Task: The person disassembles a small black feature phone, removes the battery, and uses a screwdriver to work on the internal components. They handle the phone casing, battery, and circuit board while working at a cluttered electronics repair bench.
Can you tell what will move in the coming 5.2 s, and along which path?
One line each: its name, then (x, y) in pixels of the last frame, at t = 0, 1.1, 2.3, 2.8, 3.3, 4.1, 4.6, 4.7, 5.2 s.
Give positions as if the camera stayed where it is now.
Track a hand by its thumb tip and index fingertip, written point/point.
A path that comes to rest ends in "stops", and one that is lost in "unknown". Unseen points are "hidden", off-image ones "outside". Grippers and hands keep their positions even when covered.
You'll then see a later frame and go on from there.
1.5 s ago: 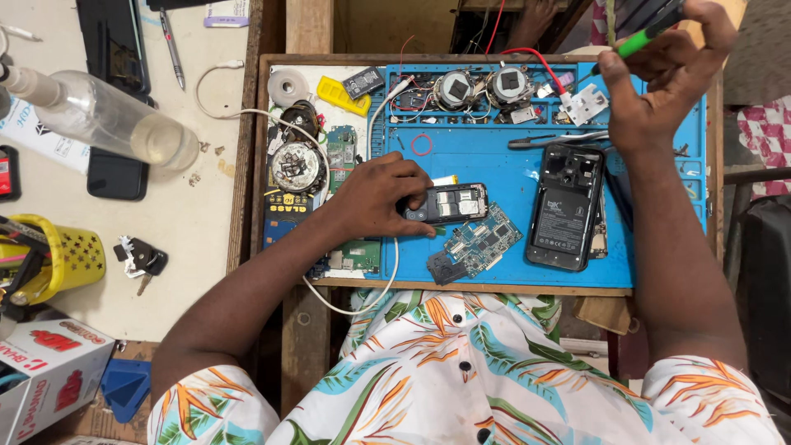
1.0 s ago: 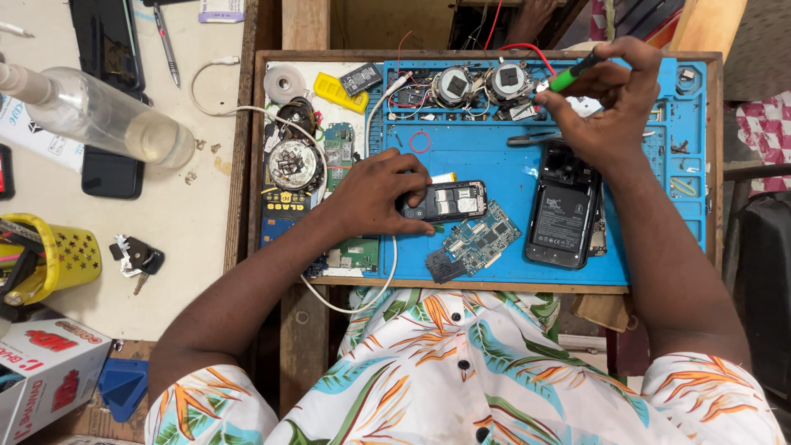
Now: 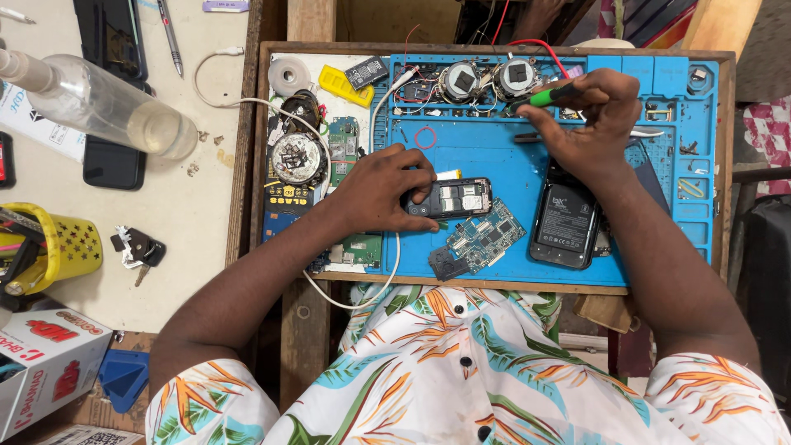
green and black screwdriver: (548, 96) (534, 101) (544, 103) (515, 110) (519, 106) (524, 102) (534, 103) stops
left hand: (432, 234)/(404, 200) (431, 233)/(404, 200) (441, 199)/(423, 178) (437, 195)/(423, 181) (437, 186)/(429, 179) (459, 152)/(471, 130) (456, 155)/(462, 132) (458, 156)/(461, 134) (458, 157)/(456, 138)
right hand: (526, 108)/(582, 79) (515, 112)/(565, 87) (525, 119)/(586, 89) (502, 124)/(549, 92) (506, 118)/(553, 88) (510, 112)/(559, 77) (518, 112)/(568, 78) (521, 112)/(567, 75) (526, 109)/(566, 74)

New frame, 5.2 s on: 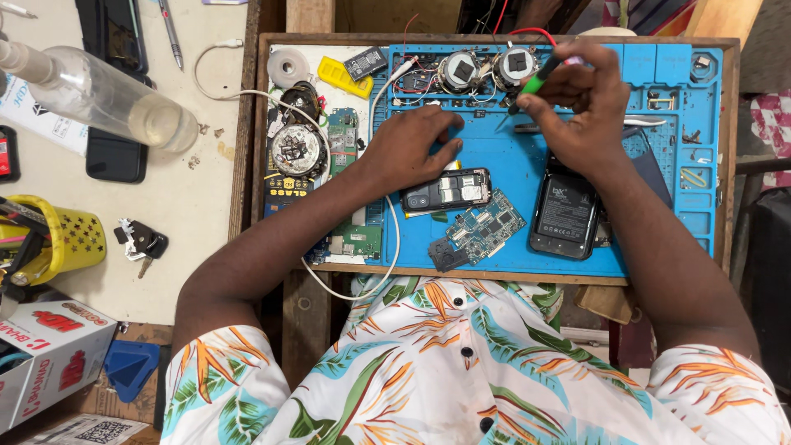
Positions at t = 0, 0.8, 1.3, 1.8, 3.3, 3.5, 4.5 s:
green and black screwdriver: (535, 84) (514, 93) (518, 90) (513, 91) stops
left hand: (457, 147)/(455, 128) (453, 148)/(453, 128) (453, 150)/(452, 129) (454, 150)/(451, 130) (440, 214)/(436, 157) (453, 154)/(452, 139) (439, 149)/(453, 135)
right hand: (526, 96)/(566, 59) (506, 105)/(548, 70) (508, 104)/(551, 73) (504, 103)/(546, 72) stops

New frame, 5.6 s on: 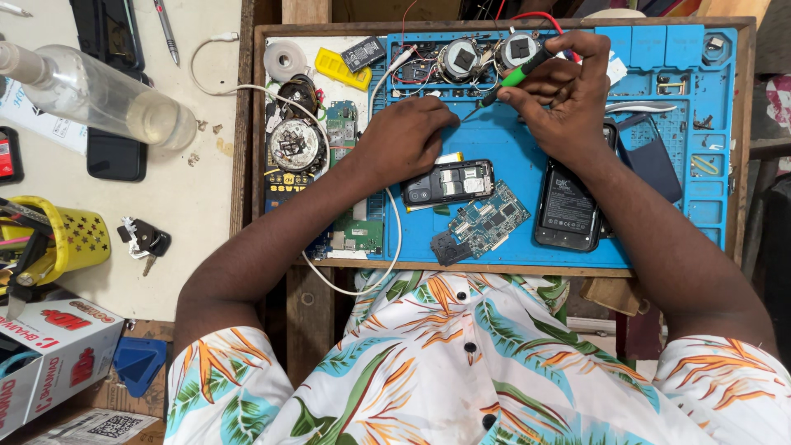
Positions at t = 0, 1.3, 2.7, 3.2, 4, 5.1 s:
green and black screwdriver: (515, 78) (534, 68) (530, 77) (534, 91) (481, 148) (468, 173)
small black feature phone: (449, 183) (448, 182) (458, 169) (458, 173) (447, 170) (443, 173)
left hand: (437, 139)/(451, 125) (448, 208)/(450, 203) (458, 192)/(457, 183) (449, 203)/(459, 163) (431, 203)/(446, 149) (430, 207)/(441, 153)
right hand: (508, 89)/(554, 55) (525, 82)/(575, 46) (526, 96)/(609, 33) (527, 108)/(588, 53) (483, 166)/(505, 122) (467, 198)/(484, 165)

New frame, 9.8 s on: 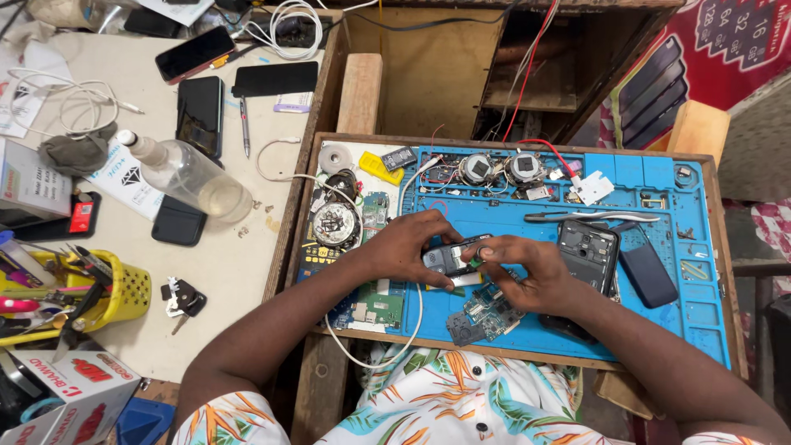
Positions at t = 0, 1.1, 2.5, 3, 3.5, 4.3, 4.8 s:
right hand: (482, 273)/(484, 255) (472, 282)/(483, 256) (477, 280)/(479, 259) (475, 281)/(481, 258) (477, 279)/(479, 261) (476, 286)/(482, 266) (474, 288)/(483, 267)

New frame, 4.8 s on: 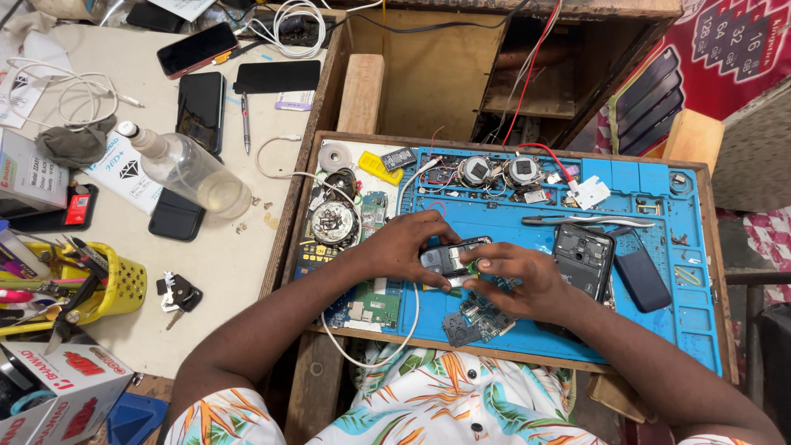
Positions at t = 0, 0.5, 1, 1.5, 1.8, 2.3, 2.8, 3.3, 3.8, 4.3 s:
right hand: (473, 288)/(483, 266) (480, 284)/(488, 261) (482, 278)/(492, 253) (479, 281)/(490, 259) (477, 279)/(487, 257) stops

